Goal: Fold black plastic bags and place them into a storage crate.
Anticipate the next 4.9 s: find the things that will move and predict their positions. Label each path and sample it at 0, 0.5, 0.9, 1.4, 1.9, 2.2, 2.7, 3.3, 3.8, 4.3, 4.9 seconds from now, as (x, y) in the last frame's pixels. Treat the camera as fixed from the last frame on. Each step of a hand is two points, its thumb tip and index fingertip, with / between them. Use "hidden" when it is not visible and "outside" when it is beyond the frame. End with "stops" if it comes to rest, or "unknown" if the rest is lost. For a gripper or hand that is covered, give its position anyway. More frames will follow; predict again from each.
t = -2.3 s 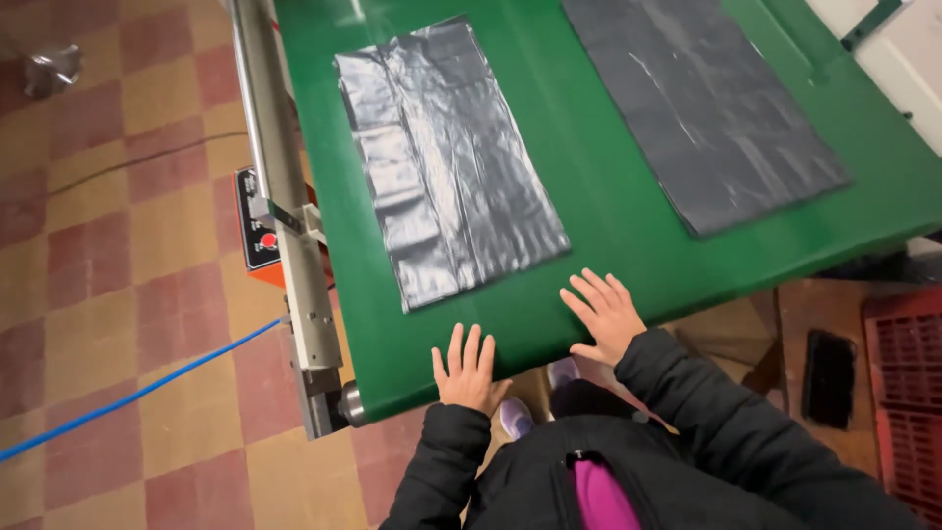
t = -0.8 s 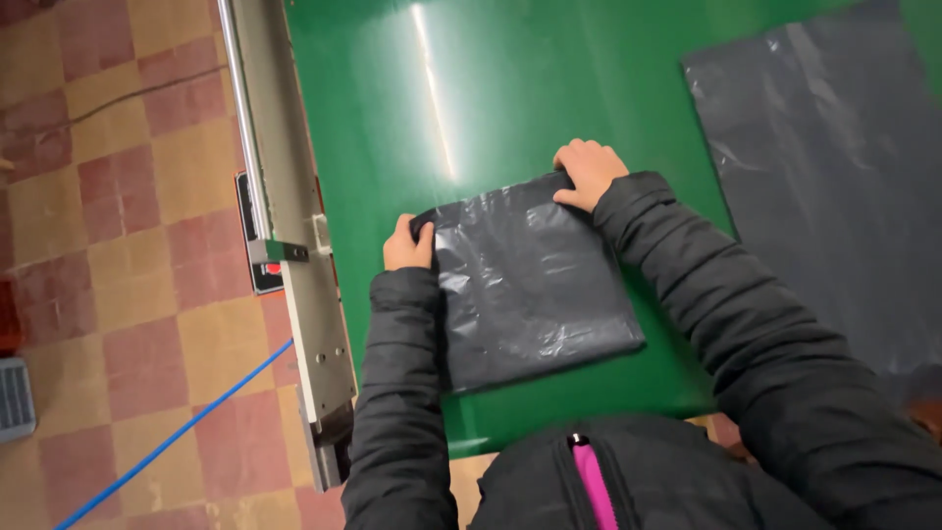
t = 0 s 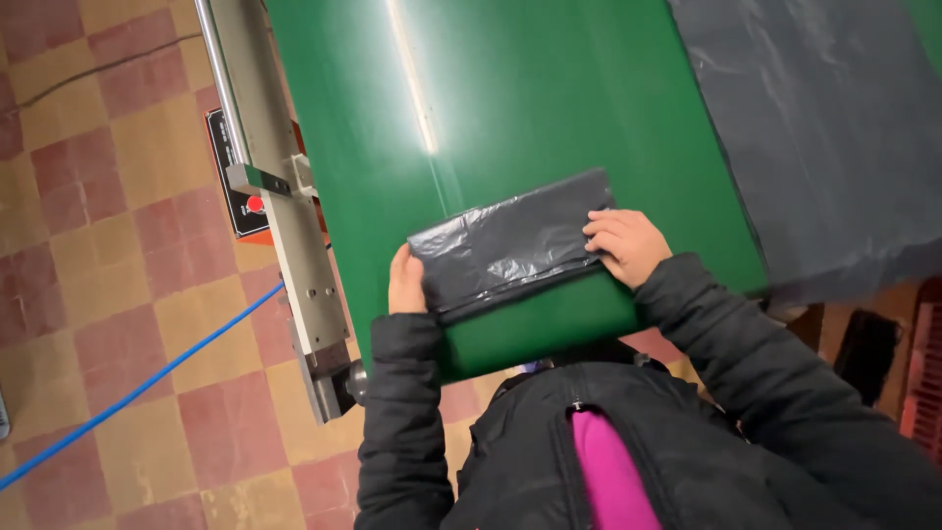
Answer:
black plastic bag: (512, 246) (544, 241) (553, 241) (539, 217) stops
black plastic bag: (817, 132) (817, 132) (817, 132) (871, 116) outside (808, 41) (827, 18) outside (892, 61) (905, 109) (665, 140)
left hand: (414, 258)/(410, 241) (504, 342)/(496, 335) (527, 230)/(511, 232) (766, 308)/(821, 269) (849, 136)/(840, 145) outside (777, 40)/(758, 34) (787, 79)/(764, 29) (806, 58)/(799, 98) (867, 84)/(842, 71) (635, 118)/(607, 114)
right hand: (605, 253)/(594, 248) (545, 325)/(522, 305) (592, 258)/(579, 253) (799, 302)/(809, 277) outside outside outside outside (833, 152)/(820, 136) (902, 147)/(879, 136) (686, 170)/(706, 130)

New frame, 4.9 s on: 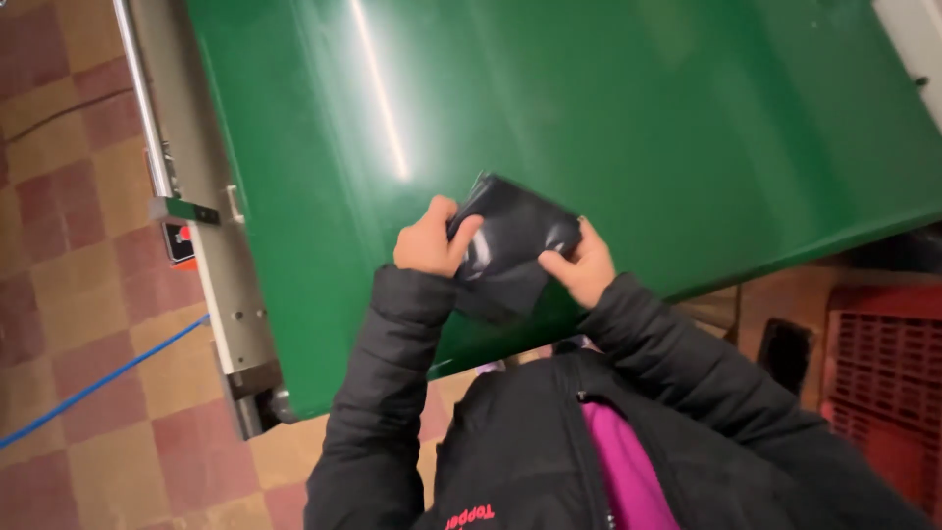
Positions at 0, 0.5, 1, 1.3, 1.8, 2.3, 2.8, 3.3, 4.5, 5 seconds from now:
black plastic bag: (493, 299) (497, 255) (736, 365) outside hidden hidden hidden hidden hidden hidden
black plastic bag: (512, 236) (506, 248) (720, 347) outside outside outside hidden hidden hidden hidden
black plastic bag: hidden hidden hidden hidden hidden hidden (474, 44) (474, 44) (504, 311) (494, 314)
left hand: (480, 218)/(455, 213) (483, 230)/(449, 220) (700, 324)/(724, 297) outside outside outside (606, 379)/(595, 347) (512, 411)/(489, 369) (403, 269)/(391, 261) (446, 312)/(445, 291)
right hand: (544, 256)/(560, 217) (524, 251)/(539, 228) (730, 348)/(742, 309) outside outside outside (705, 382)/(707, 362) (588, 378)/(583, 329) (529, 223)/(528, 211) (526, 256)/(516, 241)

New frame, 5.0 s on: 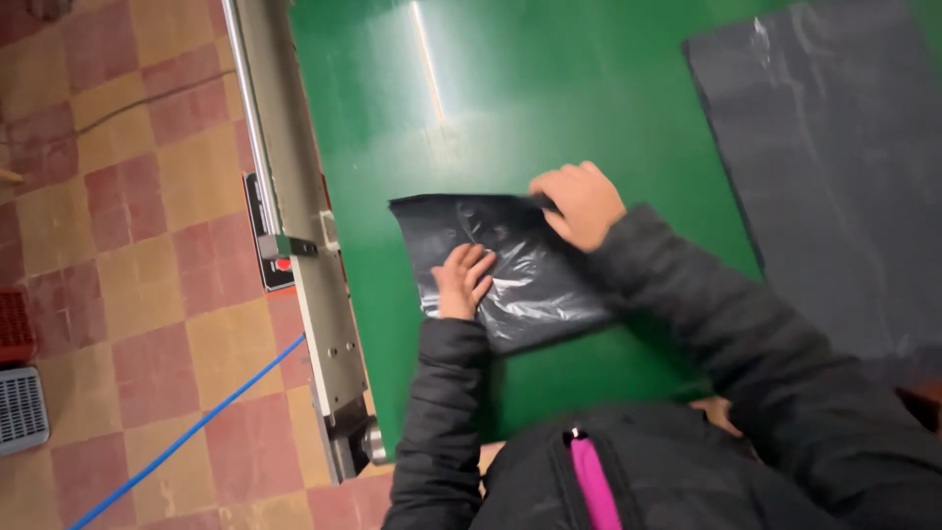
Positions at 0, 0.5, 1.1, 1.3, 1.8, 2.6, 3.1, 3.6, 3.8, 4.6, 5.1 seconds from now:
black plastic bag: (508, 269) (529, 270) (523, 256) (518, 250) (533, 247) (536, 255) stops
black plastic bag: (832, 177) (832, 177) (832, 177) (832, 177) (832, 177) outside (904, 47) outside (938, 41) outside (902, 179)
left hand: (464, 265)/(470, 245) (466, 326)/(435, 291) (466, 327)/(461, 314) (477, 321)/(473, 318) (496, 258)/(477, 262) (832, 343)/(857, 330) (689, 73)/(674, 66) (793, 95)/(791, 42) (740, 103)/(764, 112) (803, 254)/(805, 242) (809, 165)/(778, 161)
right hand: (546, 212)/(536, 195) (603, 288)/(589, 272) (512, 306)/(500, 291) (505, 327)/(490, 305) (567, 262)/(557, 264) outside (879, 55)/(909, 22) (861, 40)/(860, 24) (875, 42)/(876, 33) (782, 270)/(772, 241) (855, 216)/(833, 216)

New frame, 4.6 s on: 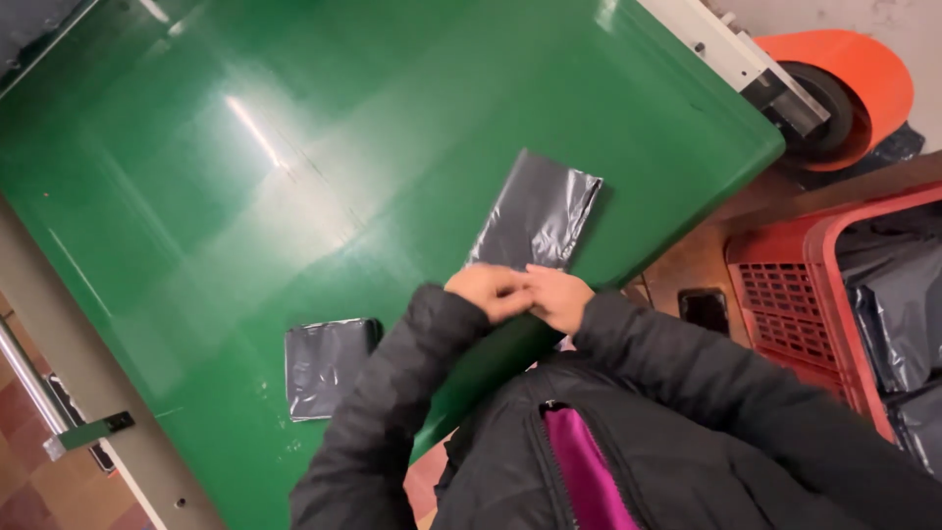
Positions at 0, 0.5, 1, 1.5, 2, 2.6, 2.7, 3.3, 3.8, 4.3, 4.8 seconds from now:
black plastic bag: (328, 368) (328, 368) (328, 368) (380, 351) (476, 385) outside outside hidden hidden hidden hidden
black plastic bag: (536, 221) (545, 234) (370, 370) (352, 387) (486, 456) outside outside (933, 309) outside hidden hidden
black plastic bag: hidden hidden hidden hidden hidden hidden hidden hidden (139, 192) (139, 192) (260, 423)
left hand: (529, 300)/(532, 285) (512, 216)/(490, 218) (360, 350)/(329, 351) (346, 351)/(308, 343) (459, 397)/(463, 378) (598, 453)/(608, 438) (571, 437)/(575, 421) (538, 425)/(537, 409) (514, 448)/(504, 431) (446, 481)/(416, 453) (394, 519)/(393, 505)
right hand: (533, 309)/(515, 287) (578, 239)/(566, 241) (433, 325)/(428, 287) (389, 359)/(389, 321) (499, 409)/(490, 349) outside outside (890, 294)/(941, 254) outside (491, 437)/(477, 390) (477, 472)/(461, 412)

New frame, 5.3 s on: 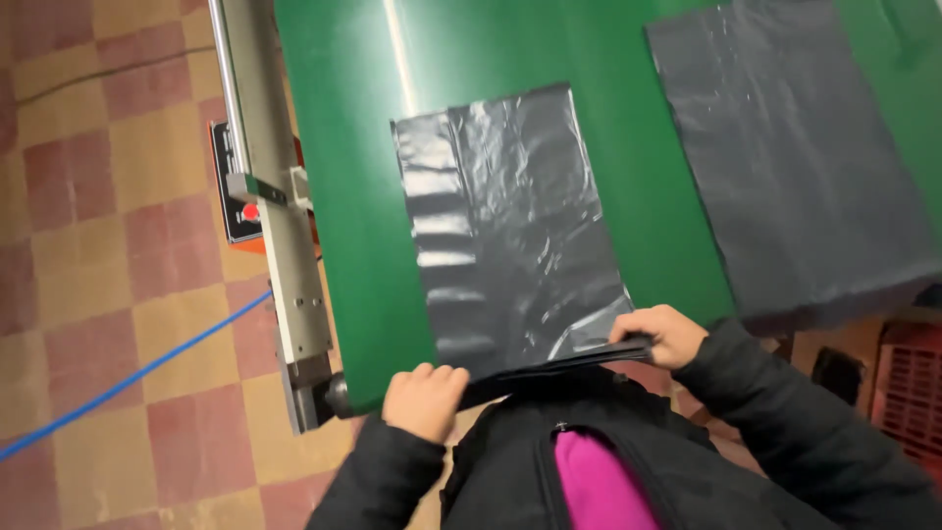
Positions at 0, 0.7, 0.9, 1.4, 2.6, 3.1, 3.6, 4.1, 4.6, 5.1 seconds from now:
black plastic bag: (508, 243) (485, 238) (486, 239) (469, 254) (531, 243) (480, 253) stops
black plastic bag: (787, 155) (787, 155) (787, 155) (787, 155) (787, 155) (765, 191) (776, 107) (716, 94) (730, 72) (766, 68)
left hand: (451, 395)/(456, 387) (388, 200)/(386, 202) (390, 194)/(375, 189) (350, 236)/(397, 222) (528, 217)/(499, 224) (730, 333)/(759, 314) (679, 110)/(679, 111) (610, 89)/(591, 84) (581, 128)/(615, 126) (663, 180)/(666, 154)
right hand: (625, 346)/(618, 337) (535, 151)/(554, 137) (520, 149)/(524, 122) (547, 253)/(539, 242) (579, 261)/(583, 270) (750, 349)/(747, 322) (856, 131)/(871, 98) (725, 52)/(733, 25) (777, 93)/(778, 83) (774, 151)/(766, 127)

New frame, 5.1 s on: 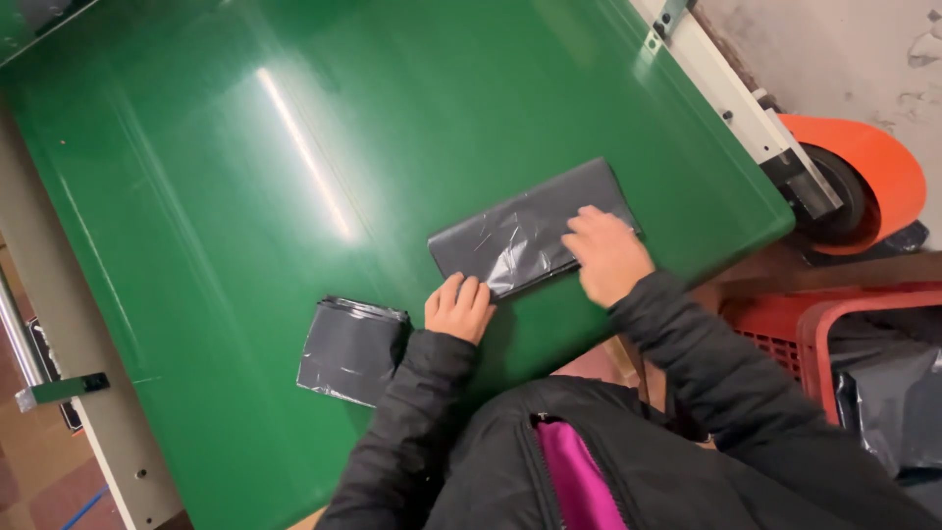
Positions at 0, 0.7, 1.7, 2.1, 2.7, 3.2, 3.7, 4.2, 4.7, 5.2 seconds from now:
black plastic bag: (352, 350) (352, 350) (389, 335) (372, 350) (741, 390) hidden hidden hidden hidden hidden
black plastic bag: (530, 231) (566, 272) (358, 372) (366, 391) (848, 493) (941, 495) hidden hidden hidden hidden
black plastic bag: hidden hidden hidden hidden hidden hidden (69, 265) (69, 265) (69, 265) outside
left hand: (491, 304)/(484, 282) (531, 262)/(506, 263) (312, 371)/(289, 369) (345, 374)/(314, 377) (646, 524)/(666, 520) (581, 482)/(585, 463) (489, 485)/(481, 497) outside outside/(385, 521) outside
right hand: (586, 264)/(570, 242) (590, 291)/(574, 275) (381, 375)/(384, 332) (377, 404)/(382, 343) outside (936, 529)/outside (613, 480)/(599, 444) (481, 405)/(469, 381) (456, 437)/(444, 408) outside

